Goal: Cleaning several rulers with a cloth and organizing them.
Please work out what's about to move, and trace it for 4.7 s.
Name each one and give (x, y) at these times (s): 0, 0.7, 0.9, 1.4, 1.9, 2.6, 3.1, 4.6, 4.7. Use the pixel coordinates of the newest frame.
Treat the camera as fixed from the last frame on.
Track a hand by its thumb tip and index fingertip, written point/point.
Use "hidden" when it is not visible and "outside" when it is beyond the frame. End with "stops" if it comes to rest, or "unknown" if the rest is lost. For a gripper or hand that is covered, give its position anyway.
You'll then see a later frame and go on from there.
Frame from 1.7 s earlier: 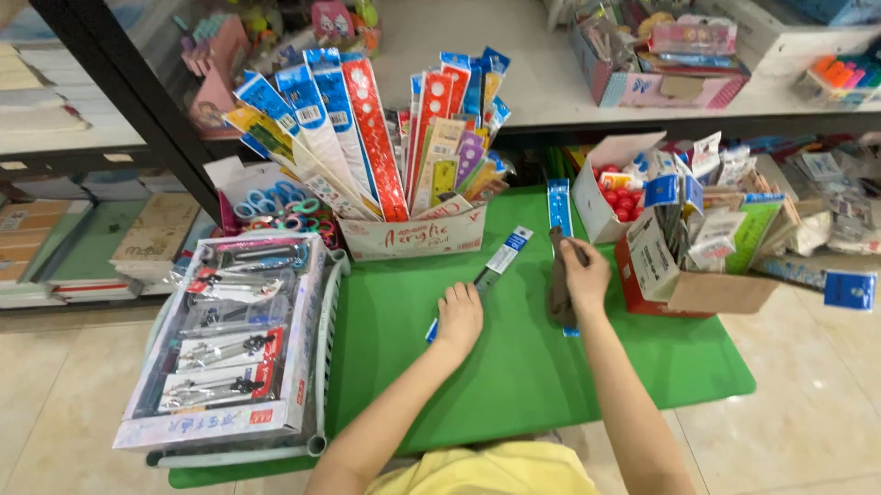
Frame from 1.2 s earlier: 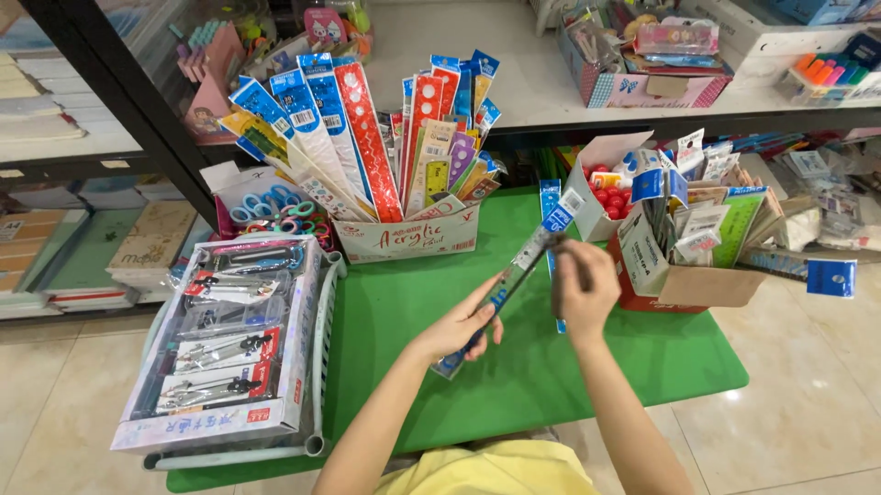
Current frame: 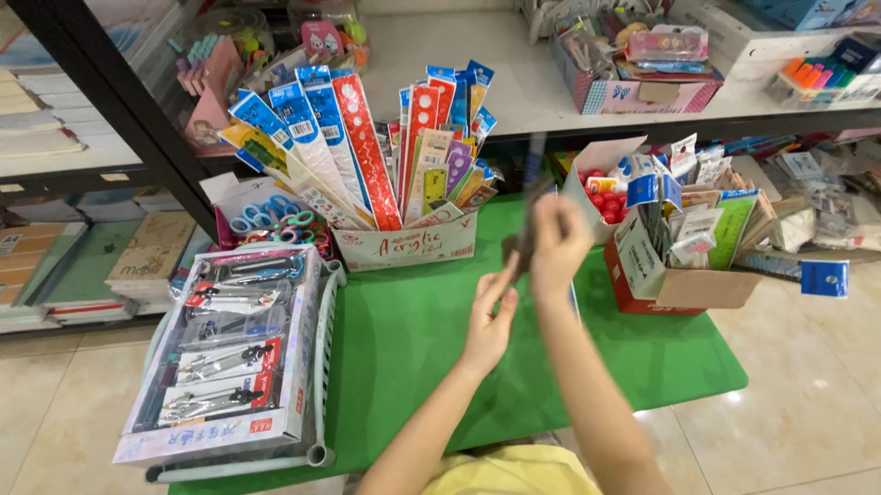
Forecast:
brown cloth: (524, 237) (510, 284) (525, 231) (493, 296) (490, 308) (503, 346) (556, 333) (597, 309) (594, 309)
steel ruler in blue-ended sleeve: (523, 247) (506, 219) (519, 234) (470, 251) (469, 227) (474, 249) (537, 236) (558, 270) (556, 271)
left hand: (518, 291)/(519, 261) (493, 280)/(493, 247) (509, 296)/(508, 264) (471, 257)/(465, 226) (441, 209)/(433, 178) (446, 206)/(415, 192) (536, 233)/(501, 201) (556, 331)/(545, 297) (554, 330)/(543, 298)
right hand: (539, 207)/(540, 203) (515, 255)/(516, 247) (529, 214)/(529, 209) (485, 276)/(487, 266) (485, 292)/(485, 282) (509, 305)/(504, 294) (534, 331)/(542, 326) (585, 312)/(601, 299) (591, 314)/(612, 293)

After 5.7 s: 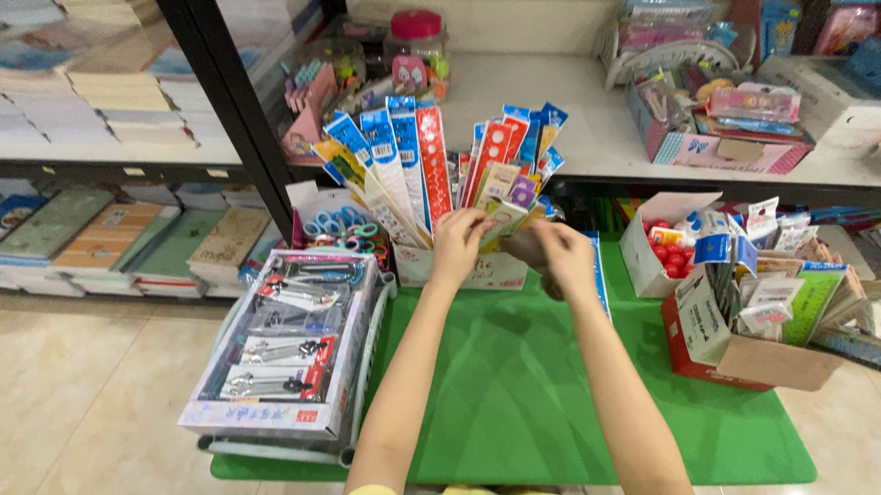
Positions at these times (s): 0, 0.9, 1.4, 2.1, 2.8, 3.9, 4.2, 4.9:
brown cloth: (531, 254) (559, 338) (556, 349) (585, 319) (488, 358) (498, 357) (543, 351) (566, 340)
blue patterned ruler in ClassMate sleeve: (498, 220) (512, 340) (504, 345) (511, 336) (503, 344) (503, 342) (492, 346) (501, 342)
left hand: (488, 222)/(485, 217) (501, 346)/(505, 328) (481, 355)/(485, 339) (488, 360)/(490, 345) (444, 386)/(441, 364) (441, 381)/(444, 362) (442, 383)/(441, 366) (455, 365)/(457, 352)
right hand: (532, 229)/(532, 226) (559, 303)/(558, 300) (548, 322)/(560, 317) (615, 306)/(621, 293) (452, 362)/(453, 350) (470, 360)/(469, 345) (509, 342)/(509, 332) (533, 338)/(532, 328)

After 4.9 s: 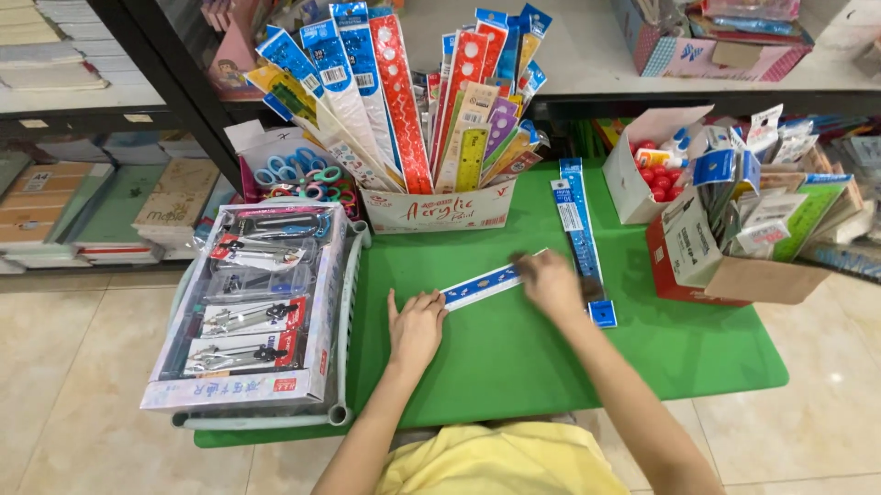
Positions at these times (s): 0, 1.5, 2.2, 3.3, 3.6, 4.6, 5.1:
brown cloth: (553, 275) (512, 302) (559, 295) (538, 250) (540, 234) (507, 262) (498, 284)
blue patterned ruler in ClassMate sleeve: (487, 283) (459, 299) (482, 291) (519, 244) (517, 237) (483, 204) (476, 184)
left hand: (442, 310)/(442, 297) (430, 345)/(420, 321) (445, 325)/(427, 305) (510, 285)/(513, 256) (501, 278)/(505, 242) (484, 251)/(481, 218) (465, 225)/(487, 198)
right hand: (519, 276)/(517, 266) (475, 295)/(473, 284) (536, 280)/(542, 267) (531, 239)/(536, 224) (534, 221)/(537, 208) (495, 261)/(499, 242) (491, 271)/(495, 254)

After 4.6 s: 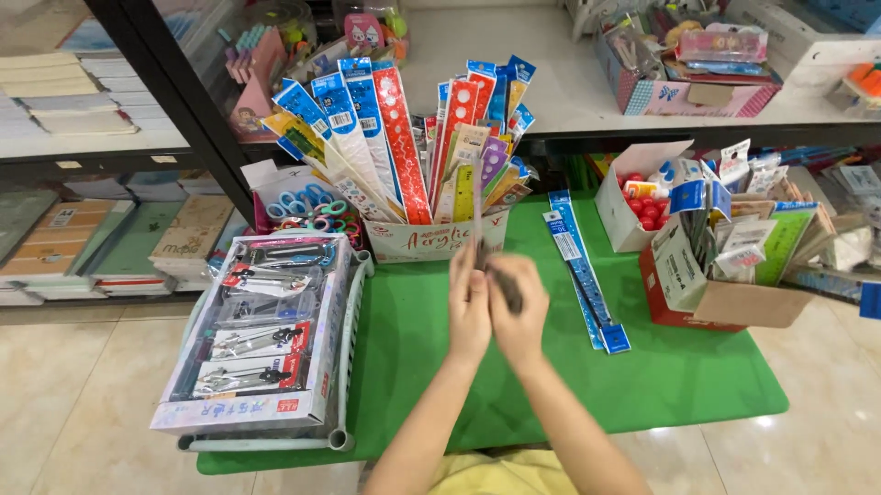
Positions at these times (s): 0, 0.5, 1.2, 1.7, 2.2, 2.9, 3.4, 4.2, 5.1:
brown cloth: (501, 281) (493, 301) (513, 288) (513, 303) (514, 304) (573, 247) (597, 242) (538, 275) (625, 361)
blue patterned ruler in ClassMate sleeve: (478, 227) (474, 210) (486, 224) (437, 232) (437, 253) (534, 279) (509, 270) (498, 283) (582, 281)
left hand: (479, 271)/(477, 240) (461, 247)/(482, 223) (487, 261)/(503, 237) (464, 254)/(472, 244) (463, 258)/(458, 257) (531, 330)/(527, 292) (490, 311)/(506, 272) (486, 318)/(506, 280) (582, 313)/(562, 273)
right hand: (490, 279)/(493, 262) (486, 289)/(489, 273) (504, 277)/(505, 262) (504, 297)/(506, 280) (496, 300)/(509, 290) (572, 232)/(576, 218) (595, 237)/(609, 210) (538, 279)/(532, 257) (600, 311)/(605, 308)

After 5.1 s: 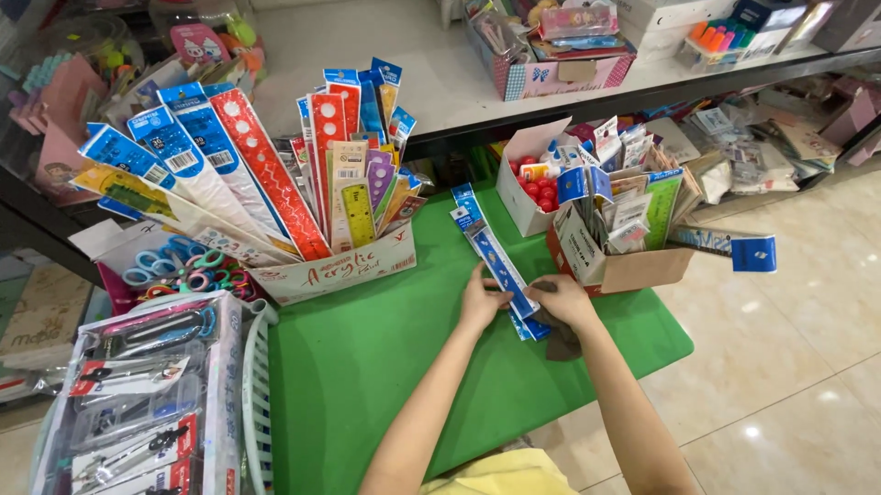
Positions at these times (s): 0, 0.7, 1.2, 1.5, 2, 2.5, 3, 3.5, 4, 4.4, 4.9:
brown cloth: (557, 334) (539, 279) (405, 215) (370, 194) (407, 206) (442, 276) (467, 345) (433, 317) (408, 340) (439, 319) (470, 299)
yellow ruler in clear sleeve: (358, 214) (358, 214) (358, 214) (348, 206) (349, 198) (401, 300) (432, 323) (410, 330) (408, 321) (399, 335) (402, 337)
left hand: (510, 296)/(484, 260) (506, 296)/(487, 266) (353, 236)/(338, 216) (351, 221)/(335, 191) (355, 216)/(352, 197) (404, 300)/(416, 294) (425, 361)/(421, 340) (390, 358)/(381, 338) (395, 389)/(376, 359) stops
right hand: (526, 292)/(529, 287) (532, 291)/(535, 263) (387, 214)/(397, 191) (354, 200)/(366, 177) (385, 178)/(393, 171) (465, 249)/(456, 224) (444, 306)/(443, 302) (429, 316)/(437, 297) (402, 355)/(389, 338) (433, 326)/(420, 320) (444, 298)/(437, 291)

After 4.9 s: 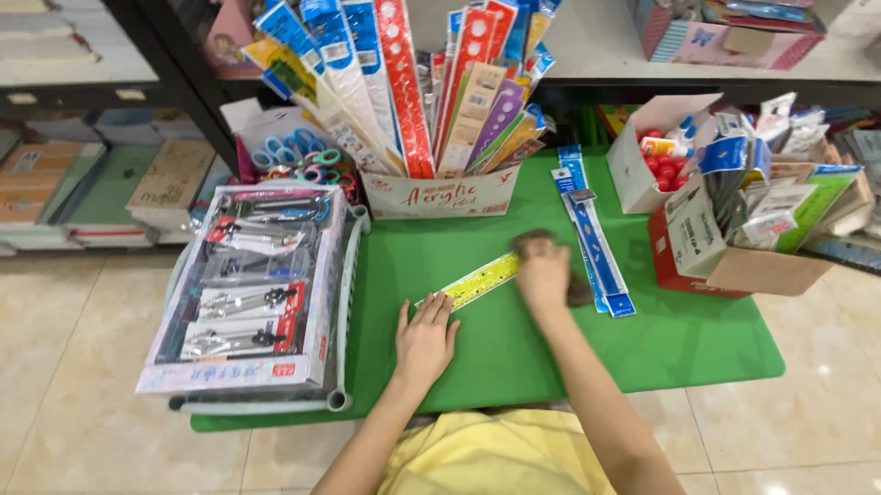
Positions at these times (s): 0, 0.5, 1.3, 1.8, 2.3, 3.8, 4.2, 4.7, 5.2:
brown cloth: (551, 264) (510, 280) (521, 271) (482, 291) (470, 292) (569, 285) (534, 310) (510, 280) (495, 247)
yellow ruler in clear sleeve: (482, 279) (480, 279) (478, 277) (476, 275) (480, 276) (527, 289) (497, 273) (490, 225) (481, 216)
left hand: (454, 322)/(446, 298) (459, 328)/(444, 296) (448, 339)/(437, 307) (430, 349)/(426, 319) (434, 340)/(425, 322) (485, 279)/(486, 272) (496, 261)/(506, 257) (476, 246)/(492, 225) (467, 236)/(478, 211)
right hand: (524, 257)/(519, 248) (495, 287)/(490, 267) (493, 276)/(487, 268) (461, 302)/(451, 285) (458, 297)/(450, 281) (556, 284)/(552, 265) (509, 307)/(519, 285) (492, 264)/(500, 249) (486, 253)/(496, 224)

